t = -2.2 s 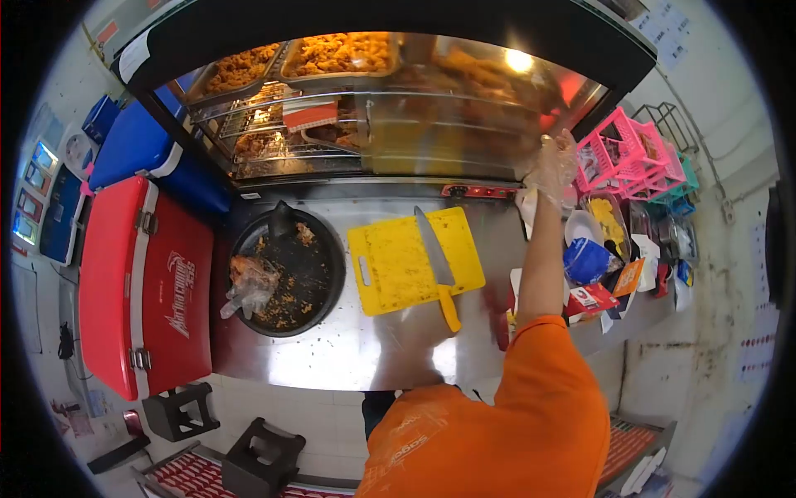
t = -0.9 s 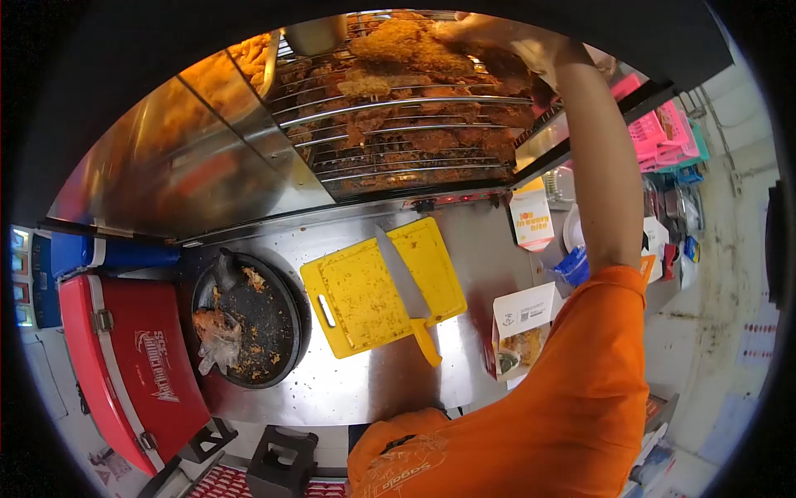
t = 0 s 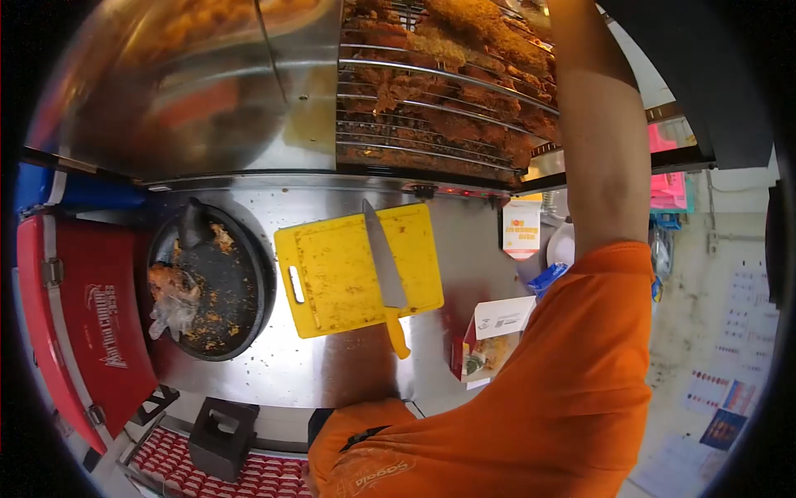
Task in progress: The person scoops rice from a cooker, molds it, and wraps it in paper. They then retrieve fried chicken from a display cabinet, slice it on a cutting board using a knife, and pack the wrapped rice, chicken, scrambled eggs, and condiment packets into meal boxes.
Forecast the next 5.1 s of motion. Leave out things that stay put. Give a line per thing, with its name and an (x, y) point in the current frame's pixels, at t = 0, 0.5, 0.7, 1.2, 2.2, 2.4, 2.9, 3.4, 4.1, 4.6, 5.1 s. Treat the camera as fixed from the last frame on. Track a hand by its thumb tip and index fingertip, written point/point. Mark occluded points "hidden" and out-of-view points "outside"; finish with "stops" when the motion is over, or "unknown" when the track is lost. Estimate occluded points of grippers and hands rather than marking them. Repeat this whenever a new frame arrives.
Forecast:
yellow-handled knife: (388, 276) (388, 276) (388, 276) (388, 276) (388, 276) (388, 276) (388, 276) (388, 276) (388, 276) (388, 276) (399, 296)
fried chicken fillet: hidden hidden hidden hidden hidden hidden hidden (309, 304) (313, 308) (313, 308) (329, 306)
fried chicken fillet: hidden hidden hidden hidden hidden hidden hidden (348, 297) (358, 238) (358, 239) (353, 229)
left hand: (306, 433)/(309, 434) (305, 429)/(309, 431) (303, 424)/(306, 425) (297, 435)/(300, 434) (272, 412)/(276, 411) (267, 410)/(270, 408) (275, 413)/(279, 413) (270, 417)/(272, 412) (279, 376)/(279, 368) (275, 385)/(275, 379) (318, 319)/(305, 294)
right hand: (538, 13)/(545, 13) (535, 8)/(542, 6) (535, 11)/(542, 8) (524, 1)/outside (600, 121)/(589, 115) (644, 44)/(624, 50) (505, 78)/(523, 56) (325, 328)/(330, 322) (322, 295)/(332, 284) (338, 284)/(347, 286) (381, 350)/(387, 360)

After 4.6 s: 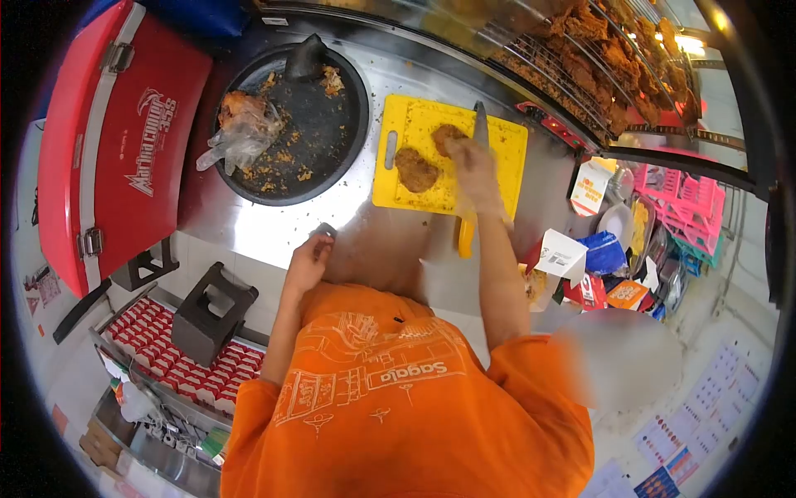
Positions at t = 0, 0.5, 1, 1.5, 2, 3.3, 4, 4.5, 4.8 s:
yellow-handled knife: (479, 156) (483, 195) (413, 170) (423, 149) (423, 136) (407, 142) (482, 193) (477, 171) (472, 162)
fried chicken fillet: (415, 171) (421, 177) (408, 156) (403, 147) stops
fried chicken fillet: (448, 139) (446, 129) (446, 129) (446, 129) (446, 129) (446, 129) (477, 168) (479, 155) (479, 155)
left hand: (327, 246)/(329, 240) (406, 187)/(403, 158) (400, 179)/(388, 157) (469, 181)/(468, 172) (481, 162)/(472, 156) (436, 156)/(429, 147) (484, 178)/(474, 165) (528, 206)/(522, 200) (521, 192)/(516, 187)
right hand: (451, 153)/(454, 160) (463, 234)/(458, 249) (419, 201)/(422, 218) (439, 225)/(443, 208) (445, 210)/(446, 188) (412, 225)/(413, 211) (489, 226)/(476, 257) (473, 232)/(475, 226) (470, 230)/(474, 217)

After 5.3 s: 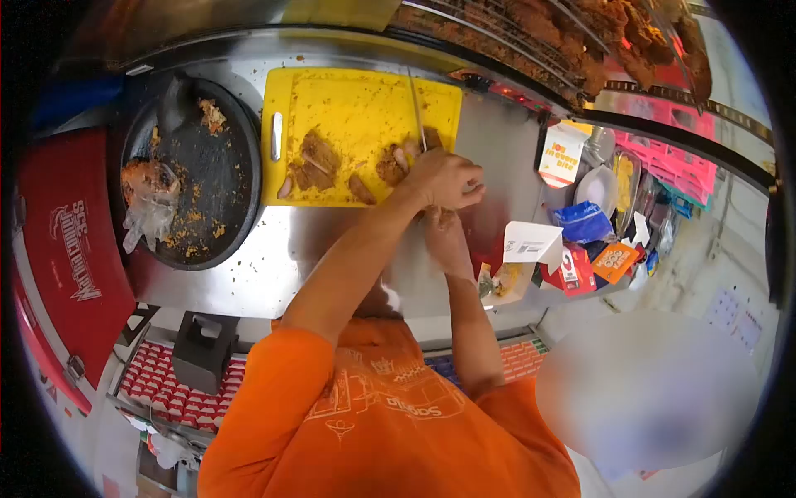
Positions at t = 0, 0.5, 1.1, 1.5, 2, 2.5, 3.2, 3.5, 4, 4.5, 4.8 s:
yellow-handled knife: (423, 141) (431, 143) (393, 151) (380, 153) (446, 92) stops
fried chicken fillet: (313, 163) (313, 163) (313, 163) (313, 163) (313, 163) (313, 163) (313, 163) (313, 163) (313, 163) (290, 163) (281, 175)
orange-lidded meal box: (613, 263) (613, 263) (613, 263) (613, 263) (613, 263) (613, 263) (599, 249) (618, 271) (614, 263) stops
left hand: (480, 189)/(470, 184) (490, 196)/(477, 191) (455, 205)/(439, 201) (425, 236)/(414, 232) (265, 323)/(264, 327) (252, 327)/(251, 332) (319, 325)/(314, 332) (336, 351)/(330, 352) (329, 355)/(334, 355) (295, 346)/(301, 345) (303, 345)/(309, 343)
right hand: (434, 227)/(435, 213) (439, 228)/(443, 215) (409, 245)/(412, 228) (404, 226)/(414, 222) (394, 168)/(431, 133) (368, 189)/(390, 162) (610, 276)/(615, 272) (638, 281)/(639, 272) (381, 177)/(387, 168) (279, 189)/(297, 146) (282, 183)/(274, 168)

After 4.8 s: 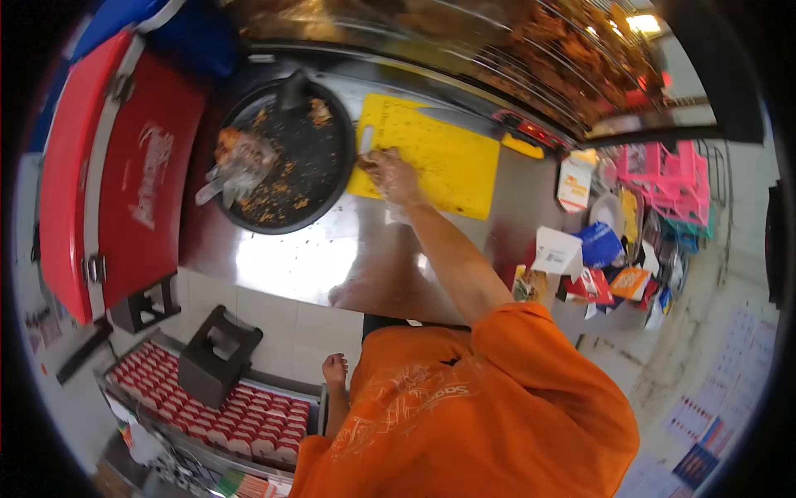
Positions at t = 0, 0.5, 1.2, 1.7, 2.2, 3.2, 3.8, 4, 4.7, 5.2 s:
fried chicken fillet: (373, 162) (500, 215) (633, 284) (634, 293) stops
orange-lidded meal box: (629, 284) (629, 284) (629, 284) (629, 296) (642, 300) (642, 300) (642, 300) (642, 300) (613, 295) (608, 297)
black plastic scoop: (623, 244) (623, 244) (623, 244) (623, 244) (623, 244) (625, 239) (621, 226) (627, 227) (630, 293) (632, 240)
left hand: (336, 354)/(342, 354) (356, 337)/(360, 339) (483, 367)/(470, 372) (588, 324)/(596, 310) (590, 325)/(591, 316) (630, 270)/(614, 275) (612, 259)/(608, 262) (633, 269)/(627, 266) (605, 312)/(609, 300) (639, 308)/(639, 303)
right hand: (370, 172)/(366, 159) (516, 222)/(511, 206) (636, 284)/(642, 278) (627, 287)/(629, 283) (635, 288)/(634, 289) (632, 241)/(630, 230) (627, 231)/(625, 225) (631, 243)/(627, 233) (634, 304)/(636, 291) (641, 249)/(641, 239)

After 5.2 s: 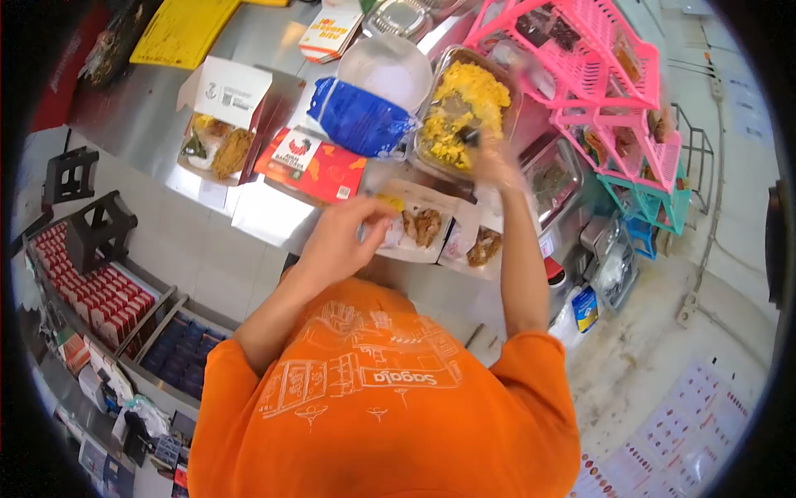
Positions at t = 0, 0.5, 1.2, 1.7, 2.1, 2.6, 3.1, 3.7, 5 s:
black plastic scoop: (469, 134) (484, 92) (463, 133) (482, 229) (473, 150) (455, 140) stops
left hand: (382, 221)/(387, 211) (429, 116)/(424, 111) (332, 229)/(329, 219) (426, 290)/(436, 273) (405, 286)/(410, 271) (287, 291)/(288, 285) (289, 296)/(287, 292) (320, 271)/(323, 258) (375, 305)/(374, 295)
right hand: (478, 145)/(484, 131) (472, 99)/(493, 85) (452, 140)/(476, 134) (482, 243)/(503, 230) (494, 183)/(497, 157) (537, 178)/(547, 171) (552, 221)/(557, 210) (367, 260)/(379, 238) (655, 118)/(661, 126)

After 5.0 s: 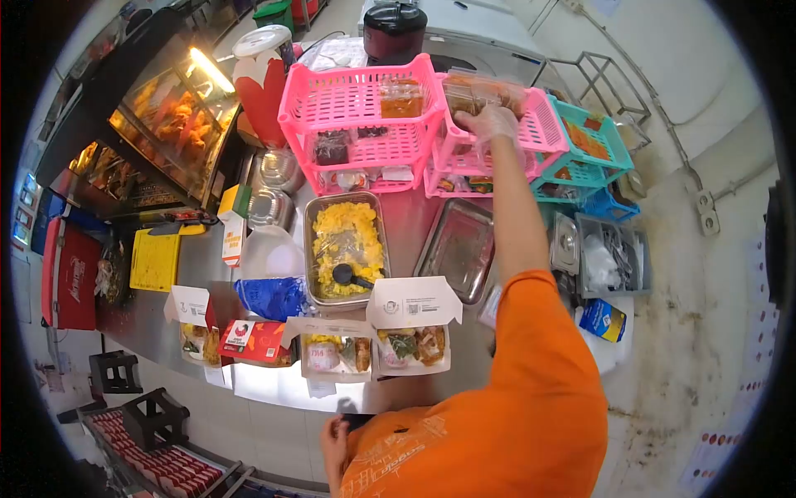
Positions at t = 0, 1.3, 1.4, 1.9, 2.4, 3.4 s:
yellow-handled knife: (175, 229) (175, 229) (175, 229) (175, 229) (175, 229) (145, 258)
brown sauce packet: (465, 110) (481, 192) (408, 333) (354, 360) (216, 398) hidden
left hand: (344, 426)/(342, 418) (365, 398)/(355, 378) (398, 388)/(386, 354) (350, 394)/(345, 368) (196, 348)/(205, 354) (155, 287)/(159, 281)
right hand: (471, 110)/(490, 108) (479, 209)/(473, 203) (435, 334)/(431, 327) (380, 390)/(376, 368) (178, 385)/(171, 363) (152, 285)/(157, 274)

